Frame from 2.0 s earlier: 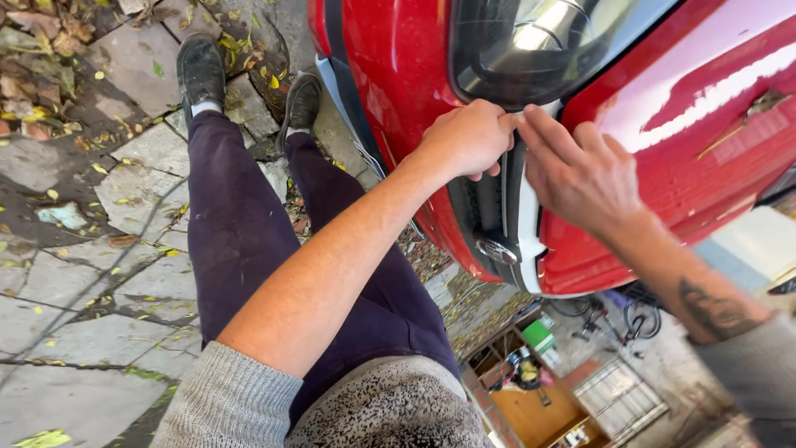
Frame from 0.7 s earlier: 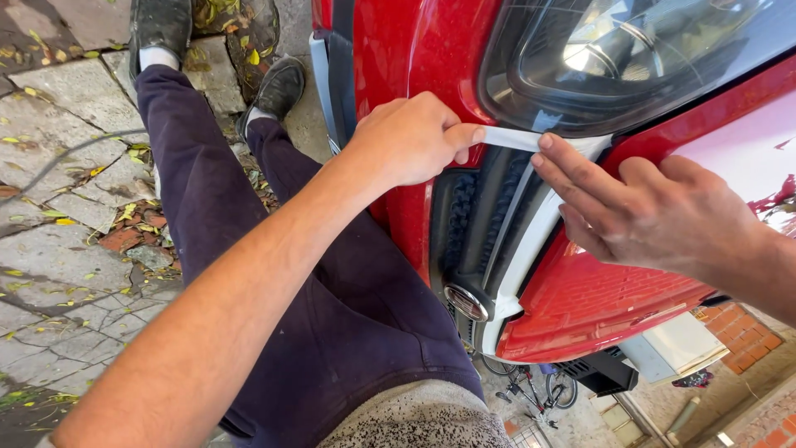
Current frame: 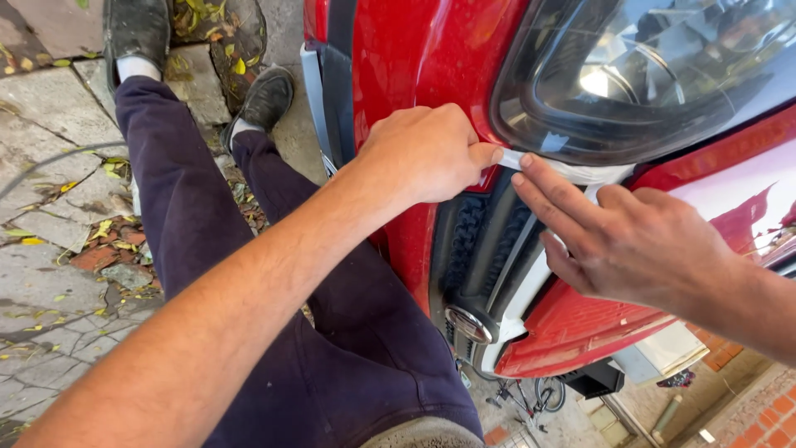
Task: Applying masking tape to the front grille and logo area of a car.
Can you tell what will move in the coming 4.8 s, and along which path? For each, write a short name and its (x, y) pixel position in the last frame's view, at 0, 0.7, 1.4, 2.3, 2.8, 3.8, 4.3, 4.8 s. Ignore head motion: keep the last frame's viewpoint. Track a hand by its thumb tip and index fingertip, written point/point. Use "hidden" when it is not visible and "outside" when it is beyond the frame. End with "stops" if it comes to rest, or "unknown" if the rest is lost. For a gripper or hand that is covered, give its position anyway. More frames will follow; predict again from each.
white masking tape roll with blue core: hidden (433, 206) (440, 284) (427, 215) (470, 306) (477, 278) (479, 280) (507, 293)
left hand: (505, 151)/(465, 175) (519, 164)/(480, 197) (455, 224)/(473, 266) (460, 277)/(484, 246) (488, 243)/(512, 269) (506, 222)/(521, 255) (504, 223)/(520, 256) (505, 231)/(522, 257)
right hand: (554, 240)/(523, 181) (528, 245)/(544, 208) (553, 242)/(560, 204) (509, 223)/(494, 188) (528, 192)/(550, 178) (547, 165)/(570, 136) (562, 198)/(527, 180) (510, 263)/(500, 227)

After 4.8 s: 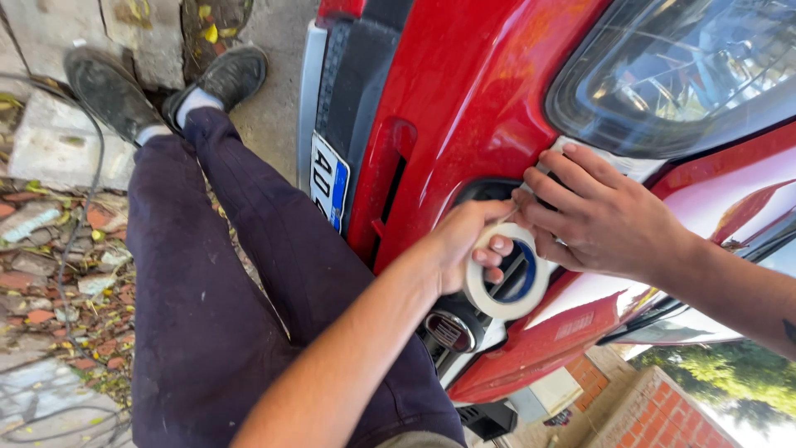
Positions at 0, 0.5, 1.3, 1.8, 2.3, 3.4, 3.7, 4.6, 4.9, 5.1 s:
white masking tape roll with blue core: (506, 270) (462, 301) (466, 252) hidden hidden (485, 159) (495, 179) (505, 237) (505, 245) (505, 249)
left hand: (509, 208)/(524, 233) (454, 251)/(482, 273) (501, 279)/(511, 269) (581, 176)/(544, 188) (581, 120)/(528, 157) (573, 115)/(559, 154) (542, 115)/(541, 160) (555, 261)/(559, 249) (556, 197)/(548, 222) (555, 174)/(552, 218)
right hand: (526, 229)/(518, 194) (523, 254)/(529, 190) (528, 286)/(522, 233) (637, 184)/(641, 194) (631, 157)/(639, 178) (563, 179)/(580, 134) (606, 147)/(603, 91) (559, 254)/(556, 240) (614, 135)/(625, 136) (616, 129)/(622, 126)

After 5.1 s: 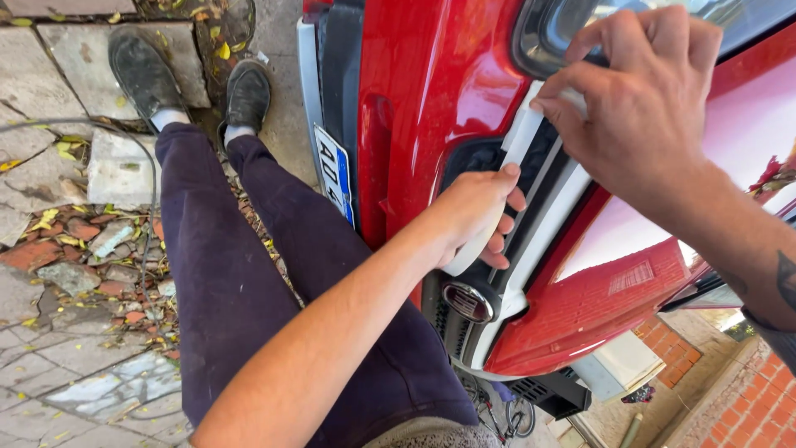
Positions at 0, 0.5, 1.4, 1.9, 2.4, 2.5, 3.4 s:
white masking tape roll with blue core: (473, 241) (495, 238) (493, 233) (491, 238) (493, 238) (499, 238) (407, 296)
left hand: (511, 165)/(518, 206) (513, 168)/(535, 198) (506, 178)/(535, 192) (508, 181)/(537, 196) (507, 182)/(534, 193) (509, 184)/(535, 194) (393, 232)/(413, 249)
right hand: (558, 114)/(565, 110) (545, 99)/outside (535, 139)/(470, 39) (530, 152)/(427, 53) (512, 176)/(425, 91) (514, 177)/(427, 93) (526, 197)/(476, 82)

